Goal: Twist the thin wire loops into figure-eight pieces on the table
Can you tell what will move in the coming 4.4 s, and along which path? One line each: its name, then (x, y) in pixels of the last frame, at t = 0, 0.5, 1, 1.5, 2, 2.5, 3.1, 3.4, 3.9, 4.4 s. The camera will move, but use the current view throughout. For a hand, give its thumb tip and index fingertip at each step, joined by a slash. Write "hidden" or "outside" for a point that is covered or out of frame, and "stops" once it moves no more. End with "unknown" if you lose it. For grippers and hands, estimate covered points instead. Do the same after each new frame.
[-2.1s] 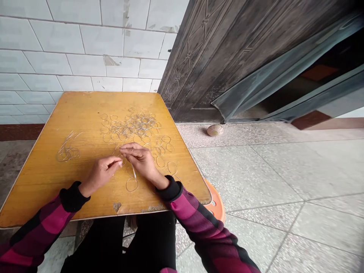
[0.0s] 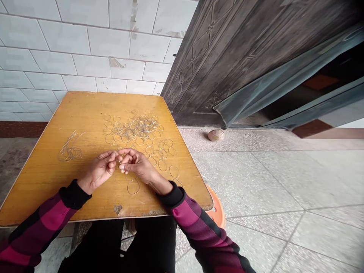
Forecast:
left hand: (118, 155)/(115, 156) (116, 153)/(113, 153) (116, 158)/(117, 158) (113, 165)/(116, 169) (115, 165)/(120, 167) (114, 166)/(117, 170) (115, 164)/(117, 170) (116, 166)/(118, 172) (117, 164)/(119, 168) (119, 163)/(119, 168)
right hand: (119, 167)/(118, 154) (121, 167)/(113, 163) (127, 159)/(124, 163) (127, 162)/(121, 157) (129, 168)/(123, 167) (126, 167)/(123, 169) (125, 163)/(124, 166) (125, 162)/(125, 165) (126, 160)/(126, 163) (123, 161)/(123, 163)

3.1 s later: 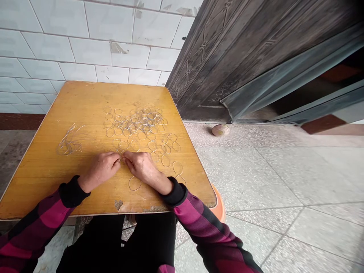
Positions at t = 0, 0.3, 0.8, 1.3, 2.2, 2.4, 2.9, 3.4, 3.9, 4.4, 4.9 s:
thin metal wire loop: (122, 156) (123, 156) (123, 154) (123, 155) (125, 157) (125, 157) (125, 163) (117, 152) stops
left hand: (115, 159)/(118, 165) (117, 161)/(119, 167) (118, 159)/(119, 163) (120, 158)/(120, 163) (122, 160)/(120, 166) (121, 159)/(118, 167) (124, 170)/(121, 175) (113, 147)/(111, 151) (115, 148)/(114, 154) (118, 149)/(116, 156) (119, 150)/(116, 157)
right hand: (126, 158)/(125, 161) (126, 157)/(126, 160) (127, 155)/(127, 158) (124, 156)/(123, 158) (127, 151)/(129, 154) (128, 152)/(128, 155) (125, 161)/(124, 166) (122, 156)/(124, 156) (119, 155)/(119, 158) (120, 155)/(118, 158) (120, 156)/(118, 161)

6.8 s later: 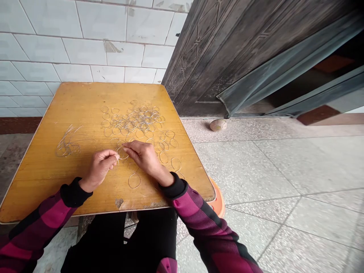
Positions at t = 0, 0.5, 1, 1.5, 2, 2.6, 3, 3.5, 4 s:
thin metal wire loop: (122, 152) (117, 151) (114, 150) (114, 149) (116, 143) (118, 146) (116, 145) (117, 146) (112, 145)
left hand: (118, 156)/(117, 160) (115, 149)/(114, 153) (115, 149)/(111, 152) (114, 148)/(110, 153) (113, 146)/(114, 149) (117, 151)/(116, 154) (115, 148)/(116, 151) (118, 151)/(116, 156) (115, 149)/(114, 151)
right hand: (124, 149)/(121, 148) (119, 155)/(121, 155) (113, 158)/(115, 162) (114, 161)/(115, 163) (123, 154)/(124, 158) (123, 156)/(124, 162) (124, 157)/(125, 162) (123, 156)/(124, 161) (120, 150)/(117, 150)

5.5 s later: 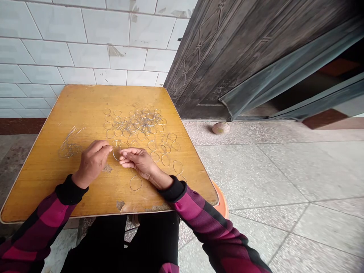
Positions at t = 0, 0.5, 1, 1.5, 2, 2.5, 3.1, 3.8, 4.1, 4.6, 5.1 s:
left hand: (110, 150)/(115, 150) (112, 150)/(115, 152) (113, 152)/(114, 155) (111, 150)/(113, 154) (111, 152)/(114, 155) (112, 152)/(115, 154) (112, 151)/(116, 152) (109, 151)/(112, 144) (115, 152)/(115, 154) stops
right hand: (122, 153)/(121, 153) (122, 155)/(119, 155) (120, 156)/(118, 156) (118, 162)/(117, 157) (117, 165)/(114, 153) (117, 164)/(115, 155) (118, 163)/(115, 152) (122, 154)/(118, 147) (123, 153)/(119, 145) (122, 154)/(120, 153) (122, 155)/(120, 156)

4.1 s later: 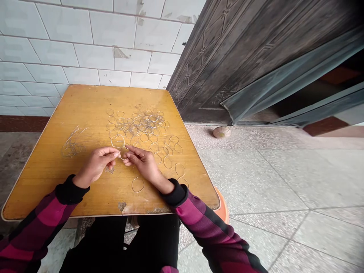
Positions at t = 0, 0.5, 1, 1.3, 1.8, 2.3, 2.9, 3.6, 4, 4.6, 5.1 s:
thin metal wire strand: hidden hidden hidden hidden hidden (73, 135) (73, 135) (70, 137) (69, 138) (49, 129) (89, 116)
left hand: (119, 152)/(119, 155) (120, 153)/(119, 156) (121, 154)/(120, 157) (121, 154)/(119, 157) (120, 153)/(118, 155) (105, 157)/(105, 161) (94, 156)/(95, 159) (68, 156)/(67, 161) (60, 149)/(61, 154) (47, 127)/(46, 131) (83, 125)/(87, 119)
right hand: (126, 154)/(122, 146) (126, 155)/(123, 154) (125, 156)/(123, 157) (126, 155)/(123, 156) (129, 151)/(126, 152) (154, 135)/(152, 133) (153, 136)/(151, 134) (150, 138)/(149, 136) (150, 139)/(148, 137) (149, 140)/(147, 137) (147, 141)/(143, 141)

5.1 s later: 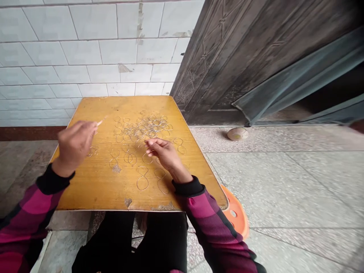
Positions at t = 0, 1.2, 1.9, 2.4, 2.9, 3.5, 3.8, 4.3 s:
thin metal wire strand: (100, 123) (138, 151) (138, 148) (140, 149) (138, 151) (145, 155) (143, 159) (136, 165)
left hand: (96, 130)/(99, 126) (138, 160)/(138, 160) (132, 151)/(132, 155) (131, 151)/(132, 153) (131, 152)/(131, 156) (134, 159)/(136, 158) (135, 157)/(136, 159) (132, 155)/(130, 154)
right hand: (149, 142)/(146, 143) (140, 152)/(138, 154) (137, 153)/(134, 154) (136, 154)/(133, 154) (135, 154)/(134, 151) (140, 153)/(135, 149) (137, 156)/(131, 152) (134, 160)/(128, 154)

